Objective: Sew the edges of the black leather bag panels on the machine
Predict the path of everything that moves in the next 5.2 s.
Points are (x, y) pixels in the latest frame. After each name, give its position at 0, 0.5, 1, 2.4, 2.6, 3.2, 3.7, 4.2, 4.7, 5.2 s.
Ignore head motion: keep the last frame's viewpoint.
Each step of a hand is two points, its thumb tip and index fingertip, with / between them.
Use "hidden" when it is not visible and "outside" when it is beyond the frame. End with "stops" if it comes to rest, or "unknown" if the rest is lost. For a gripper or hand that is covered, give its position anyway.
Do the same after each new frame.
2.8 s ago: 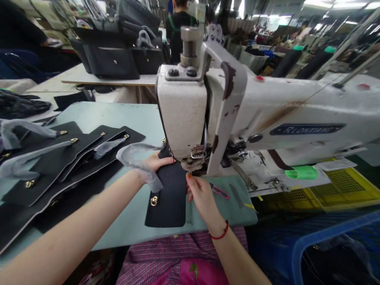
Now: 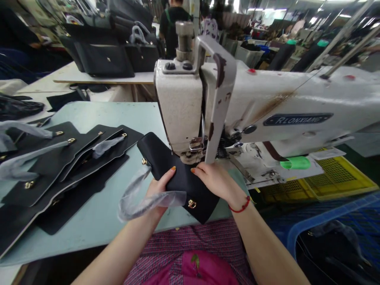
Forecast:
black leather panel with wrapped handle: (178, 179) (181, 181) (180, 181) (173, 168) (171, 169) (174, 172) (174, 171) (173, 171) (173, 170) (167, 167)
right hand: (193, 169)/(198, 180) (194, 166)/(203, 178) (195, 167)/(202, 178) (189, 179)/(187, 188) (189, 186)/(181, 186) (193, 190)/(183, 191) (195, 183)/(188, 204) (191, 188)/(189, 205) (191, 188)/(193, 203) (188, 174)/(186, 185)

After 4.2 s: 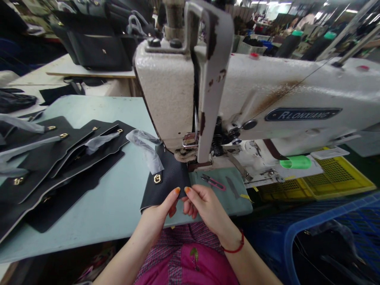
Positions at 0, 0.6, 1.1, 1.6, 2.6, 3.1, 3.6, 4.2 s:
black leather panel with wrapped handle: (169, 169) (169, 167) (162, 165) (154, 159) (146, 177) (147, 180) (142, 183) (138, 185)
right hand: (186, 187)/(185, 204) (187, 186)/(188, 201) (184, 172)/(182, 183) (184, 172)/(178, 180) (193, 180)/(191, 190) (178, 167)/(185, 184) (181, 168)/(189, 182) (186, 176)/(192, 190)

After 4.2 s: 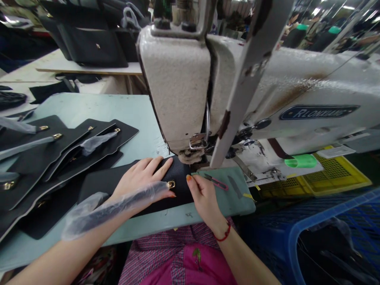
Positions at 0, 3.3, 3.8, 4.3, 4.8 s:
black leather panel with wrapped handle: (140, 188) (129, 171) (130, 188) (145, 211) (137, 220)
left hand: (174, 195)/(171, 161) (182, 164)/(177, 173) (181, 160)/(178, 172) (181, 165)/(190, 176) (172, 176)/(174, 162)
right hand: (189, 178)/(195, 192) (183, 189)/(179, 205) (177, 196)/(175, 213) (193, 192)/(193, 210) (182, 169)/(176, 185)

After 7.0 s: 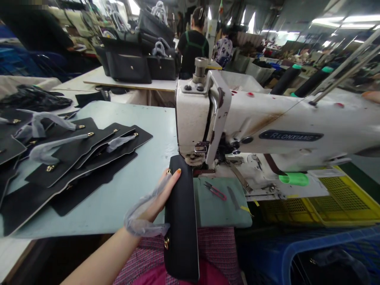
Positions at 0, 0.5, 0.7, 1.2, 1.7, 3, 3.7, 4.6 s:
black leather panel with wrapped handle: hidden (172, 212) (147, 222) (160, 241) (166, 238) (168, 237) (169, 232) (170, 230)
pink thread snips: (216, 192) (216, 192) (216, 192) (216, 192) (216, 192) (213, 188) (193, 184) (193, 185)

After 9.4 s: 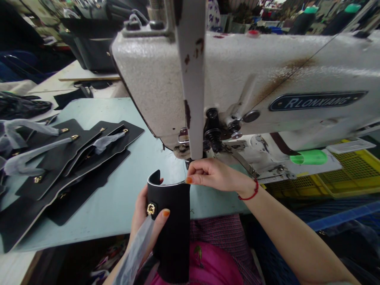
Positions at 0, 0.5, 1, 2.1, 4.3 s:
black leather panel with wrapped handle: (172, 231) (172, 233) (173, 240) (154, 240) (151, 150)
pink thread snips: (189, 180) (198, 168) (190, 174) (217, 184) (217, 184)
left hand: (167, 205)/(154, 183) (166, 206)/(154, 184) (168, 207)/(154, 184) (148, 200)/(150, 187) unknown
right hand: (185, 183)/(193, 184) (195, 170)/(194, 174) (176, 182)/(184, 188) (191, 204)/(189, 198) (170, 221)/(160, 209)

